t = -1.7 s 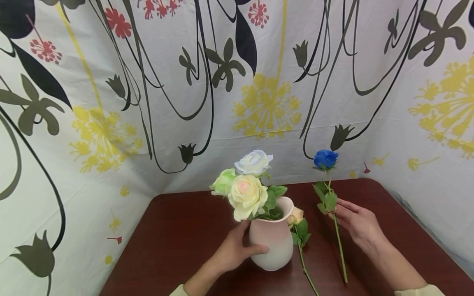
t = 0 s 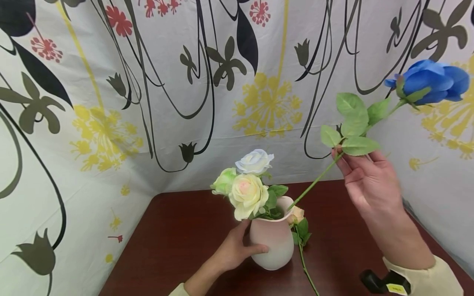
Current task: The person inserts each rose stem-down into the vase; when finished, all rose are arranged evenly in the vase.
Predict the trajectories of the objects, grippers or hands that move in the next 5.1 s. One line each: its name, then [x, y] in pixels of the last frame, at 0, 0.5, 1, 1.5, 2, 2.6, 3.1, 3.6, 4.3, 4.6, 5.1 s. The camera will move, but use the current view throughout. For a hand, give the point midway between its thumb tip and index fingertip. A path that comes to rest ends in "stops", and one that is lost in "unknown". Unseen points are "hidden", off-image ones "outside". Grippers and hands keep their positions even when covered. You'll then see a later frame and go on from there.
blue rose: [427, 84] [364, 102] [302, 152] [278, 182] [279, 190] [266, 195] [274, 193] [270, 195] [275, 193] stops
right hand: [353, 141] [316, 159] [288, 191] [282, 198] [281, 202] [278, 206] [283, 206] [280, 205] [295, 197] [303, 196] [308, 212]

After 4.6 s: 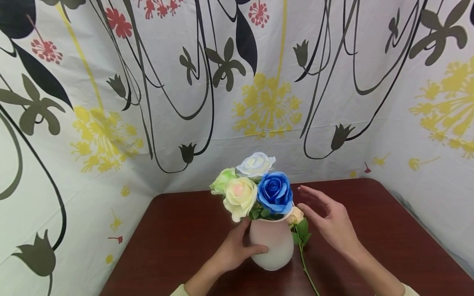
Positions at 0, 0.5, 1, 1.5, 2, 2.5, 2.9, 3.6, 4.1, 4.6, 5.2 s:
peach rose: [296, 216] [296, 216] [296, 216] [299, 218] [296, 221] [293, 222] [299, 206] [332, 167] [370, 137] [415, 108] [355, 123]
right hand: [303, 196] [308, 212] [306, 234] [304, 242] [305, 246] [308, 246] [313, 233] [327, 196] [352, 165] [373, 142] [332, 158]

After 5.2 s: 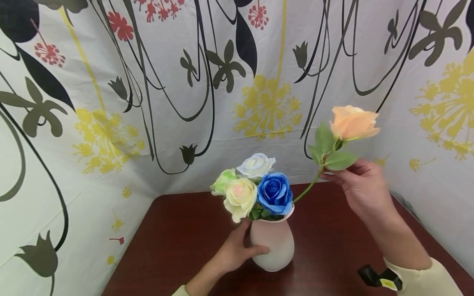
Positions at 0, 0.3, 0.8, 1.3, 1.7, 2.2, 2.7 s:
peach rose: [353, 124] [329, 138] [330, 137] [301, 156] [296, 170] [296, 182] [299, 183]
right hand: [331, 158] [314, 169] [317, 169] [298, 183] [292, 196] [294, 192] [296, 199]

